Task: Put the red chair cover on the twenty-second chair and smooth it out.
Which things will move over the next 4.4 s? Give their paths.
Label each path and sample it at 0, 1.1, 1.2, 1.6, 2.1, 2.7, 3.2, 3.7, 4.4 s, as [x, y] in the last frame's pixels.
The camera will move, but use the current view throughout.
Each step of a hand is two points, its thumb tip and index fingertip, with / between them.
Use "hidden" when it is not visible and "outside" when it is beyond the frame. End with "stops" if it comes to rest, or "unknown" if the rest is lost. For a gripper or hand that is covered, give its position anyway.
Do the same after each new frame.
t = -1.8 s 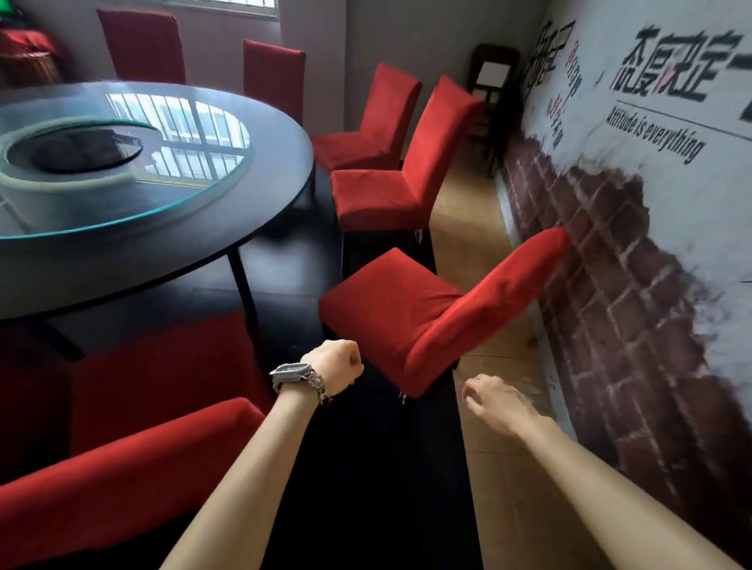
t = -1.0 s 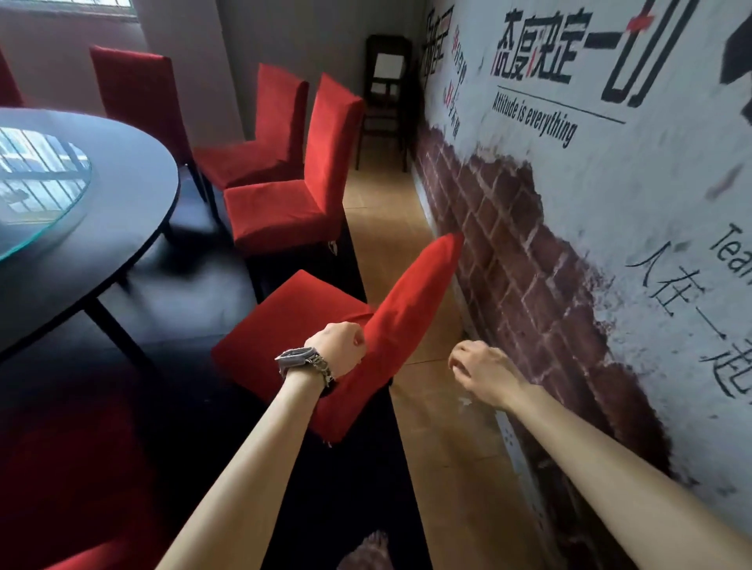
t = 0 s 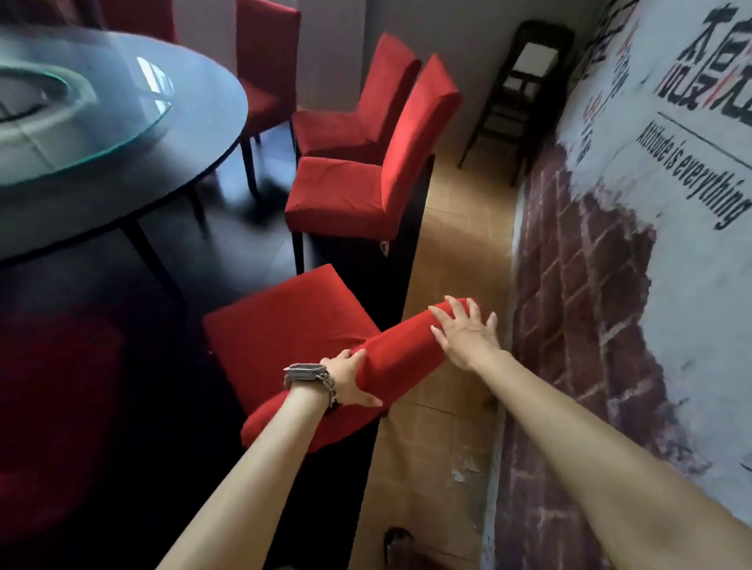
red-covered dining chair: [341, 353] [327, 368] [323, 368] [329, 371] [329, 367] [287, 348] [270, 332] [249, 317] [240, 306]
left hand: [381, 403]/[368, 345] [282, 391]/[260, 410] [281, 390]/[253, 414] [271, 397]/[267, 430] [260, 403]/[252, 423] [203, 370]/[202, 390] [197, 344]/[193, 364] [163, 323]/[168, 356] [226, 284]/[202, 291]
right hand: [434, 325]/[432, 304] [429, 311]/[456, 300] [423, 311]/[451, 299] [439, 303]/[454, 315] [435, 301]/[448, 308] [382, 261]/[390, 265] [348, 234]/[351, 238] [320, 211]/[326, 222] [329, 214]/[340, 206]

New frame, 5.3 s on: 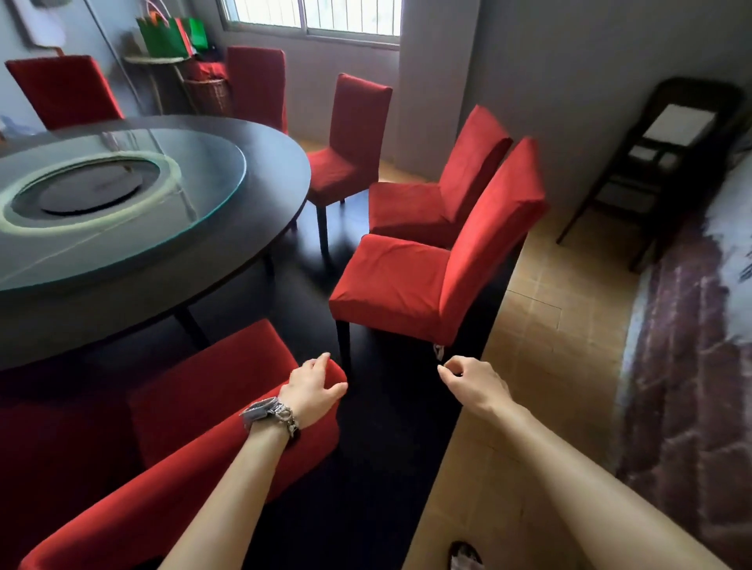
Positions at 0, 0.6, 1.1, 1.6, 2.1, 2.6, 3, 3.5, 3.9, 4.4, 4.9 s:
red-covered dining chair: [444, 270] [444, 270] [444, 270] [444, 270] [444, 270] [444, 270] [428, 257] [430, 263] [426, 267] [413, 268] [386, 274]
left hand: [346, 380]/[326, 348] [499, 307]/[481, 289] [519, 273]/[513, 268] [549, 243]/[542, 244] [538, 195]/[535, 169] [538, 183]/[509, 170] [546, 171]/[506, 177] [497, 187]/[476, 200] [497, 209]/[494, 226] [483, 215]/[478, 230] [443, 223]/[443, 238]
right hand: [439, 364]/[440, 371] [580, 312]/[571, 319] [600, 282]/[593, 288] [582, 237]/[579, 245] [601, 199]/[597, 208] [569, 178]/[564, 174] [534, 145]/[522, 137] [510, 149]/[514, 157] [510, 155]/[517, 157] [495, 156]/[500, 159] [461, 149]/[455, 161]

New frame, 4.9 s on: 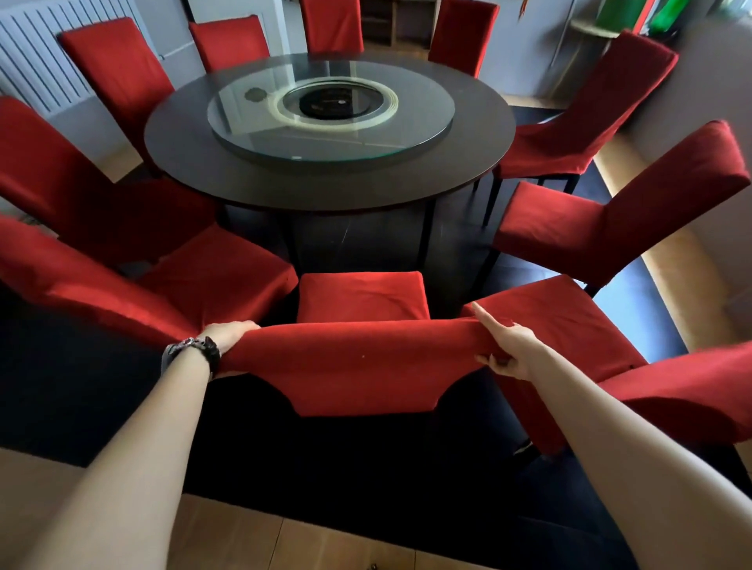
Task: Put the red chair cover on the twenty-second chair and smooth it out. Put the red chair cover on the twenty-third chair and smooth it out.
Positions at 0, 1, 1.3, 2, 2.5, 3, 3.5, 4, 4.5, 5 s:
red-covered dining chair: [362, 341] [358, 325] [338, 333] stops
red-covered dining chair: [605, 370] [605, 370] [605, 370] [605, 370] [605, 370] [605, 370] [600, 365] [586, 365] [588, 370] [577, 348]
left hand: [256, 326]/[248, 340] [398, 328]/[373, 301] [477, 368]/[451, 325] [674, 370]/[654, 364] outside/[749, 328] outside/[747, 333] outside/[716, 379] [691, 376]/[642, 394] [661, 383]/[634, 408] [642, 363]/[623, 374]
right hand: [466, 304]/[498, 321] [512, 363]/[529, 378] [624, 398]/[603, 400] outside outside outside outside outside outside outside

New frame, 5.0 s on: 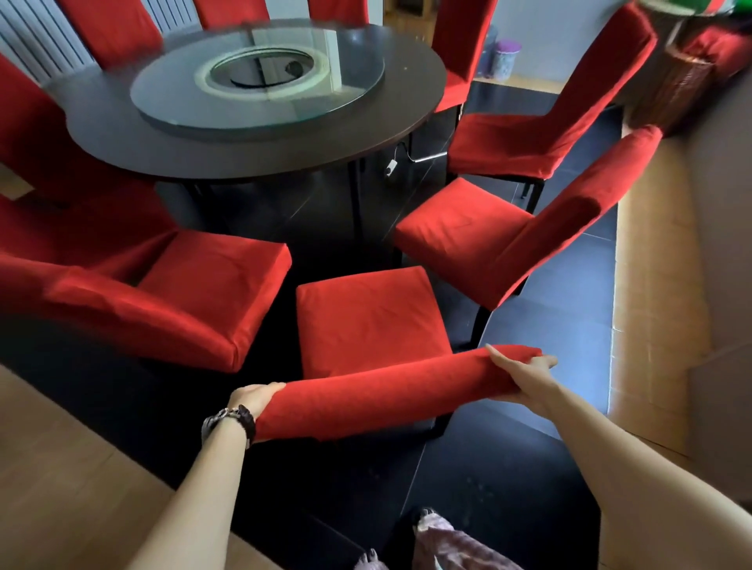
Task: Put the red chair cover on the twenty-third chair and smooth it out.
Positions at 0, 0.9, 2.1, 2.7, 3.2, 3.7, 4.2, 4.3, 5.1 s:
red-covered dining chair: [382, 364] [366, 319] [359, 298] stops
red-covered dining chair: [508, 241] [508, 241] [508, 241] [508, 241] [508, 241] [508, 241] [518, 226] [516, 226] [509, 231]
left hand: [284, 384]/[277, 392] [264, 319]/[263, 334] [294, 270]/[283, 284] [439, 258]/[405, 249] [540, 230]/[507, 213] [604, 191]/[581, 188] [615, 207]/[570, 191] [618, 203]/[567, 193] [567, 196]/[543, 219]
right hand: [482, 348]/[531, 353] [445, 275]/[486, 266] [443, 244]/[483, 243] [530, 254]/[533, 261] [615, 213]/[600, 217] [648, 179]/[635, 184] [653, 167]/[654, 170] [652, 157]/[659, 160] [616, 155]/[611, 154]

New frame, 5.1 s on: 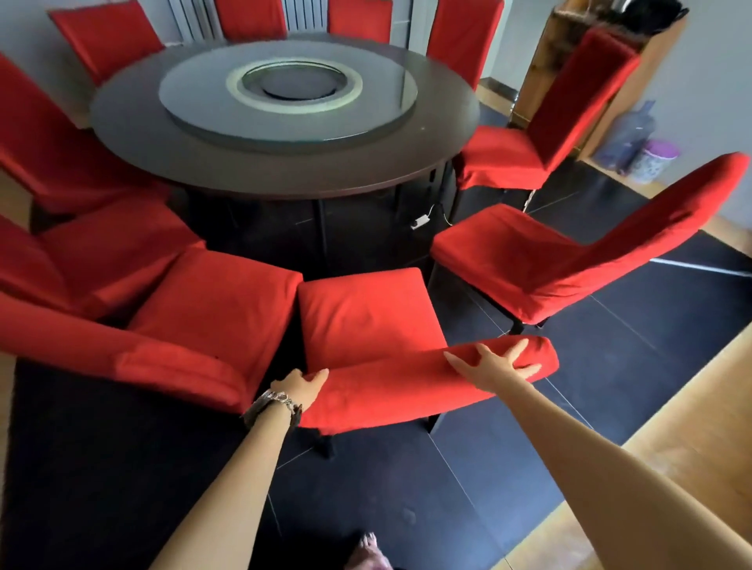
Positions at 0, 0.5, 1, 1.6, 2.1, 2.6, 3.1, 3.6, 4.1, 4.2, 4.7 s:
red-covered dining chair: [194, 341] [194, 341] [194, 341] [194, 341] [194, 341] [194, 341] [194, 341] [175, 341] [193, 338] [190, 335] [202, 333]
red-covered dining chair: [388, 358] [387, 358] [400, 339] [407, 321] stops
left hand: [325, 369]/[299, 376] [330, 365]/[314, 388] [350, 333]/[334, 356] [372, 300]/[355, 326] [325, 311]/[327, 324] [172, 336]/[180, 340] [63, 300]/[63, 306] [11, 323]/[14, 291] [11, 350]/outside [12, 351]/outside [37, 345]/[27, 291]
right hand: [445, 354]/[474, 347] [477, 340]/[501, 333] [502, 316]/[505, 308] [506, 281]/[512, 278] [442, 281]/[434, 277] [283, 309]/[282, 305] [207, 289]/[203, 292] [158, 286]/[165, 290] [83, 369]/[96, 317] [84, 370]/[93, 318] [101, 358]/[121, 312]

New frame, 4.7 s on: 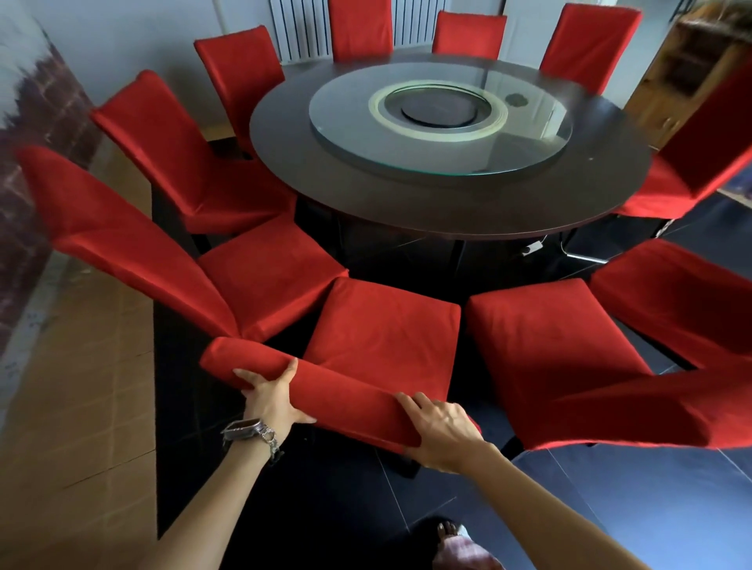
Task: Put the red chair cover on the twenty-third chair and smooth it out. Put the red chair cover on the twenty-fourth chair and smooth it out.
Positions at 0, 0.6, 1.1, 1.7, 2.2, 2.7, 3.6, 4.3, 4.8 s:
red-covered dining chair: [364, 374] [384, 366] [389, 372] [385, 360] [369, 338] stops
left hand: [316, 417]/[293, 352] [371, 405]/[339, 349] [369, 416]/[339, 357] [341, 401]/[322, 342] [398, 372]/[384, 346] [578, 407]/[575, 422] outside outside outside
right hand: [394, 442]/[396, 385] [451, 422]/[444, 365] [451, 436]/[473, 405] [430, 422]/[449, 371] [538, 419]/[544, 401] outside outside outside outside

